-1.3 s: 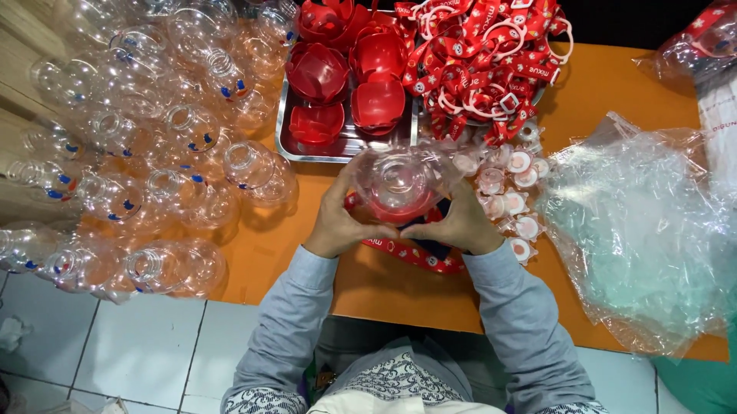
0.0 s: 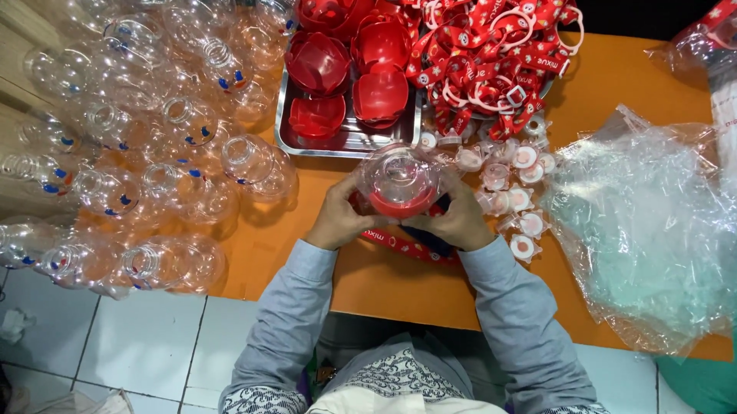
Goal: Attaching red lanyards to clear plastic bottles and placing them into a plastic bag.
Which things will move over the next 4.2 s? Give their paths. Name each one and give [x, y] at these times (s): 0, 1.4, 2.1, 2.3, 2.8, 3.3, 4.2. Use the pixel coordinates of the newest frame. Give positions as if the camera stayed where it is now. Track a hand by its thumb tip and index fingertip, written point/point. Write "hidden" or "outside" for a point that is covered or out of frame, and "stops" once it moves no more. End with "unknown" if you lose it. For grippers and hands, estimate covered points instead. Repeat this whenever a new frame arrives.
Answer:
clear bottle with red base and white cap: [402, 184] [411, 201] [405, 209] [395, 191] [397, 195] [399, 204] [400, 210]
red printed lanyard: [405, 246] [425, 266] [421, 287] [408, 257] [406, 256] [408, 257] [397, 264]
clear plastic bag: [401, 164] [401, 161] [401, 194] [392, 176] [399, 182] [405, 186] [409, 186]
left hand: [406, 221]/[393, 178] [404, 246]/[343, 160] [375, 210]/[378, 186] [369, 190]/[368, 173] [363, 172]/[363, 175] [357, 170]/[365, 163] [376, 174]/[386, 163]
right hand: [400, 222]/[414, 170] [414, 211]/[430, 159] [439, 190]/[409, 201] [412, 185]/[402, 183] [441, 173]/[441, 203] [443, 186]/[455, 151] [455, 165]/[448, 162]

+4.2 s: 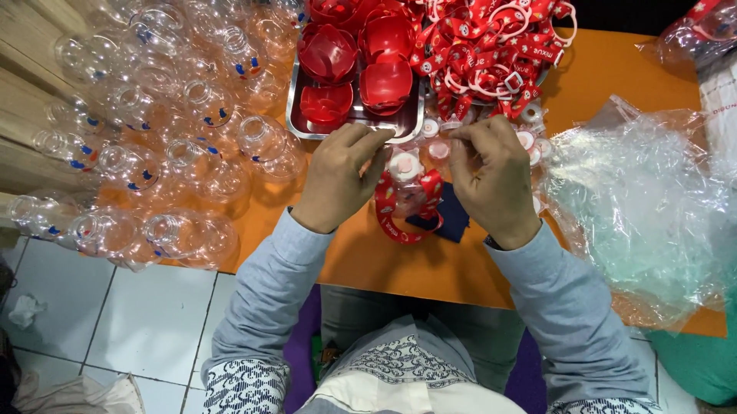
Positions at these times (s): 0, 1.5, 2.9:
red printed lanyard: [403, 233] [419, 213] [439, 121]
left hand: [384, 148]/[394, 136] [377, 185]/[396, 161] [377, 140]/[364, 126]
right hand: [458, 138]/[451, 137] [464, 164]/[462, 127] [503, 128]/[514, 113]

